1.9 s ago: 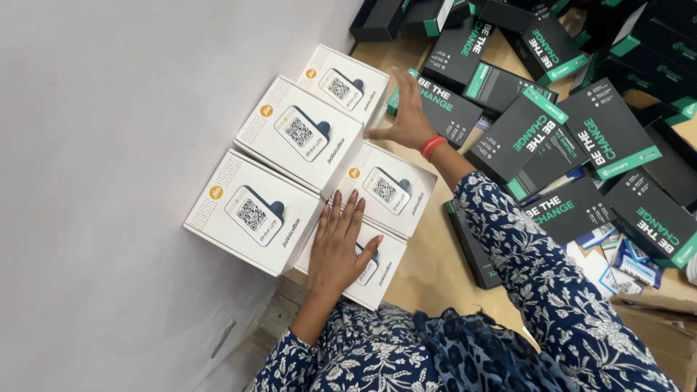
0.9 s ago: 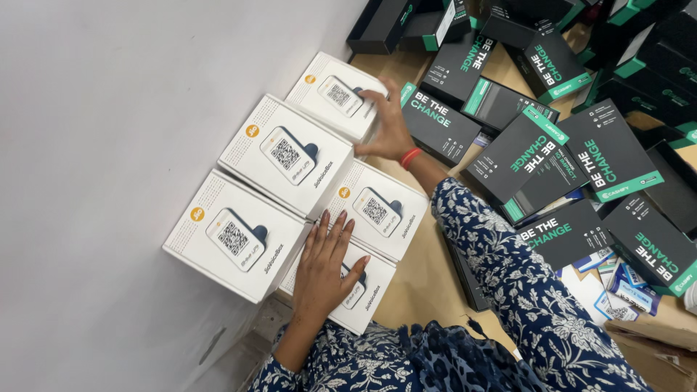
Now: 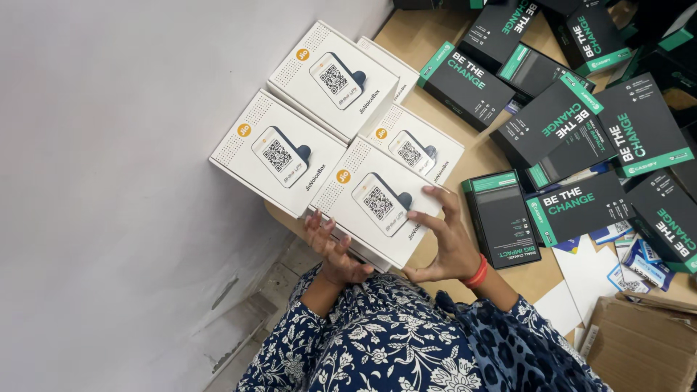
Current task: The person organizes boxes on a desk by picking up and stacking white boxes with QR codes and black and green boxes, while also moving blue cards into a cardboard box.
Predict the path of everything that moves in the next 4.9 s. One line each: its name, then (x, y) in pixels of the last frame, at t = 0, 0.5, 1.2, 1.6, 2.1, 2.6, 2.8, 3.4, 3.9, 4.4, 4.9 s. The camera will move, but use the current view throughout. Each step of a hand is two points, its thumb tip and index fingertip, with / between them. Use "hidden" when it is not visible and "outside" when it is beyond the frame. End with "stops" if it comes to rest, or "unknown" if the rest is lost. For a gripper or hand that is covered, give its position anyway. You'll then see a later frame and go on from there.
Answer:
white JioVoiceBox box: (378, 204) (369, 211) (381, 224) stops
white JioVoiceBox box: (392, 68) (392, 68) (369, 75) (366, 85) (443, 47) (436, 147) (427, 148) (444, 153) stops
black and green box: (466, 85) (466, 85) (466, 85) (466, 85) (466, 85) (466, 85) (466, 85) (466, 85) (471, 107) (467, 116) (383, 120)
black and green box: (548, 120) (548, 120) (548, 120) (548, 120) (548, 120) (548, 120) (548, 120) (548, 120) (574, 141) (574, 144) (582, 131)
left hand: (370, 271)/(349, 233) (369, 274)/(371, 241) (409, 215)/(402, 169) (403, 215)/(398, 170) (402, 205)/(386, 146) (406, 208)/(397, 150) (408, 211)/(401, 149) (450, 140)/(455, 100) (458, 143)/(508, 114) (456, 155)/(502, 140) (394, 133)/(416, 127)
right hand: (403, 265)/(413, 215) (425, 106)/(438, 76) (384, 111)/(388, 69) (371, 128)/(368, 85) (460, 77)/(463, 51) (478, 162)/(494, 131) (452, 173)/(473, 144) (479, 176)/(516, 166) (503, 171)/(544, 168) (508, 177)/(553, 173) (525, 172)/(571, 171)

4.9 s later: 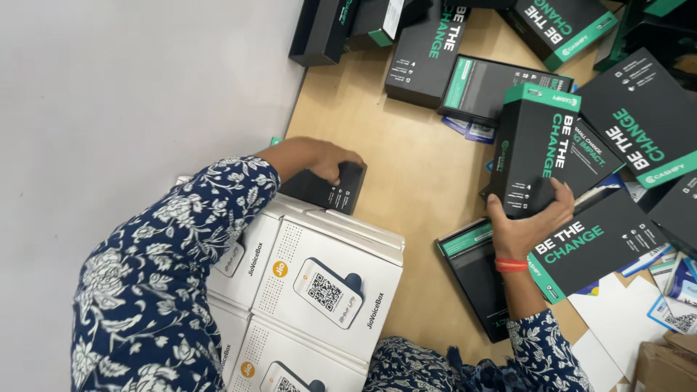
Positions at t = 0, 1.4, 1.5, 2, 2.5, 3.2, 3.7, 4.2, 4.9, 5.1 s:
black and green box: (536, 150) (309, 177) (312, 178) (314, 184) (311, 185) (315, 179) stops
black and green box: (479, 278) (461, 251) (456, 238) (419, 215) (395, 186) (389, 182) (389, 182) hidden hidden hidden
black and green box: (495, 90) (495, 90) (495, 90) (495, 90) (495, 90) (480, 100) (536, 122) (402, 190) (398, 177) (398, 177)
black and green box: (428, 49) (428, 49) (428, 49) (428, 49) (428, 49) (428, 49) (428, 49) (428, 49) (432, 66) (437, 59)
left hand: (337, 185)/(362, 165) (316, 172)/(311, 152) (318, 172)/(314, 152) (319, 177)/(315, 156) (319, 180)/(315, 159) (324, 167)/(319, 148) (390, 121)/(381, 91) (396, 191)/(387, 151) (395, 154)/(380, 124) (396, 146)/(381, 117)
right hand: (492, 195)/(549, 181) (458, 295)/(481, 255) (468, 267)/(470, 237) (427, 244)/(462, 207) (397, 216)/(404, 214) (486, 143)/(482, 75) (512, 169)/(505, 129) (407, 177)/(430, 186) (387, 97)/(447, 54) (393, 100)/(450, 53)

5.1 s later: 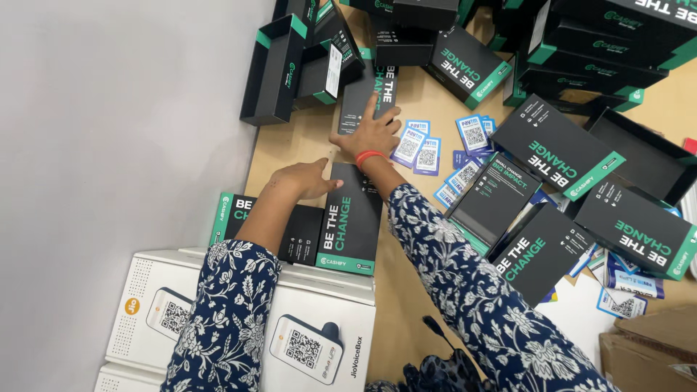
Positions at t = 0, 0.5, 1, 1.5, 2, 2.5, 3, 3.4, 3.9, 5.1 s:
black and green box: (367, 98) (424, 110) (427, 121) (368, 108) (260, 152) (281, 168) stops
black 'Big Impact' inner box: hidden hidden hidden (396, 128) (396, 128) (396, 128) (396, 128) (396, 128) (407, 130) (264, 88)
black and green box lid: (273, 71) (273, 71) (273, 71) (273, 71) (273, 71) (273, 71) (275, 52) (556, 103) (548, 133) (548, 133)
left hand: (340, 184)/(323, 158) (341, 172)/(323, 145) (297, 131)/(279, 117) (263, 95)/(269, 109) (196, 133)/(198, 136) (216, 129)/(218, 127) (244, 133)/(237, 124) (269, 133)/(253, 117) (281, 137)/(265, 121) (251, 137)/(244, 109)
right hand: (333, 140)/(378, 92) (413, 160)/(446, 104) (428, 165)/(464, 116) (367, 178)/(404, 106) (294, 200)/(278, 137) (290, 136)/(282, 102) (285, 110)/(296, 92) (602, 158)/(577, 149) (386, 149)/(429, 107) (267, 84)/(309, 79)

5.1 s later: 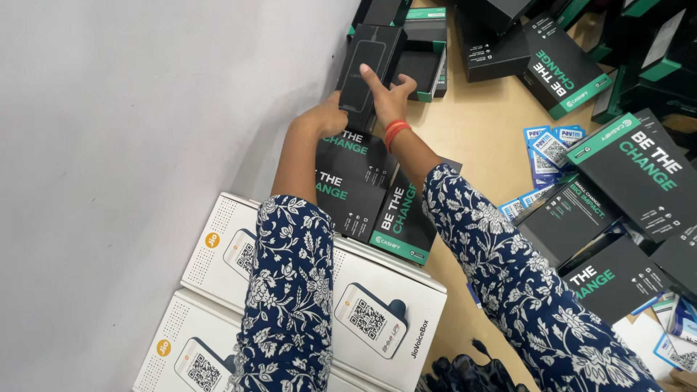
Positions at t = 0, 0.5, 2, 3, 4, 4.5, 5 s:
black 'Big Impact' inner box: (368, 74) (368, 75) (347, 152) (343, 149) (343, 149) (343, 149) hidden
black and green box with brown tape: (564, 220) (564, 220) (564, 220) (576, 249) (351, 126) (316, 220) (329, 228)
black and green box: (610, 283) (610, 283) (610, 283) (615, 318) (597, 312) (350, 130) (342, 150)
left hand: (339, 118)/(336, 89) (341, 111)/(330, 74) (368, 182)/(363, 134) (555, 254)/(563, 203) (316, 86)/(263, 73) (275, 192)/(273, 176) (337, 209)/(344, 136)
right hand: (366, 71)/(403, 76) (358, 110)/(377, 104) (446, 196)/(469, 169) (526, 314)/(595, 316) (549, 302)/(615, 313) (367, 195)/(368, 129) (372, 162)/(359, 127)

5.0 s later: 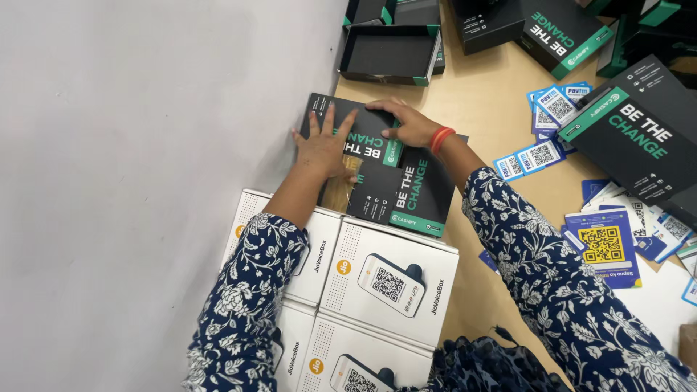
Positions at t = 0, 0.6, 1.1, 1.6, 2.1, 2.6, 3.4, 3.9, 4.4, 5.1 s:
black and green box lid: (634, 142) (611, 160) (477, 173) (443, 196) (431, 193) stops
black and green box: (653, 78) (653, 78) (653, 78) (653, 78) (653, 78) (651, 145) (386, 134) (342, 119) (350, 121) (350, 121)
black and green box: (681, 201) (681, 201) (681, 201) (681, 201) (681, 201) (681, 201) (681, 201) (681, 201) outside (451, 148)
left hand: (356, 186)/(354, 116) (335, 192)/(338, 134) (431, 152)/(426, 124) (399, 195)/(410, 153) (391, 201)/(409, 167) (389, 201)/(413, 166) (334, 107)/(331, 99) (354, 163)/(356, 125) (333, 161)/(331, 125) (383, 105)/(369, 88)
right hand: (383, 137)/(367, 106) (583, 204)/(651, 160) (467, 238)/(497, 186) (449, 209)/(481, 193) (426, 211)/(455, 183) (589, 168)/(660, 146) (397, 185)/(430, 116) (380, 164)/(355, 119) (586, 215)/(658, 174) (431, 196)/(494, 127)

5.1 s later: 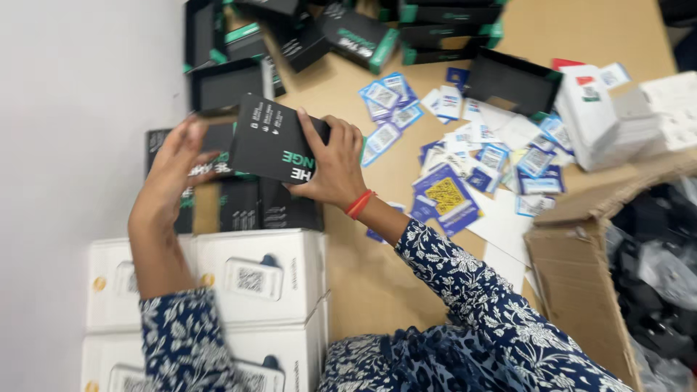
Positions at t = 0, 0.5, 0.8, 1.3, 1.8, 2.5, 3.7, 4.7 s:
black and green box: (283, 142) (224, 201) (205, 210) (205, 210) (205, 210) (205, 210) (205, 210) hidden
black and green box lid with brown tape: (513, 84) (513, 84) (513, 84) (523, 75) (340, 120) (273, 167) (265, 167) (160, 203)
left hand: (193, 131)/(195, 120) (226, 207)/(179, 181) (248, 181)/(212, 140) (253, 197)/(209, 166) (263, 168)/(231, 142) (281, 211)/(249, 149) (279, 214)/(274, 150) (123, 133)/(118, 122)
right hand: (289, 186)/(301, 113) (271, 222)/(262, 186) (293, 210)/(277, 194) (512, 108)/(522, 88) (381, 129)/(377, 109) (289, 115)/(298, 104) (300, 146)/(315, 119) (216, 172)/(203, 156)

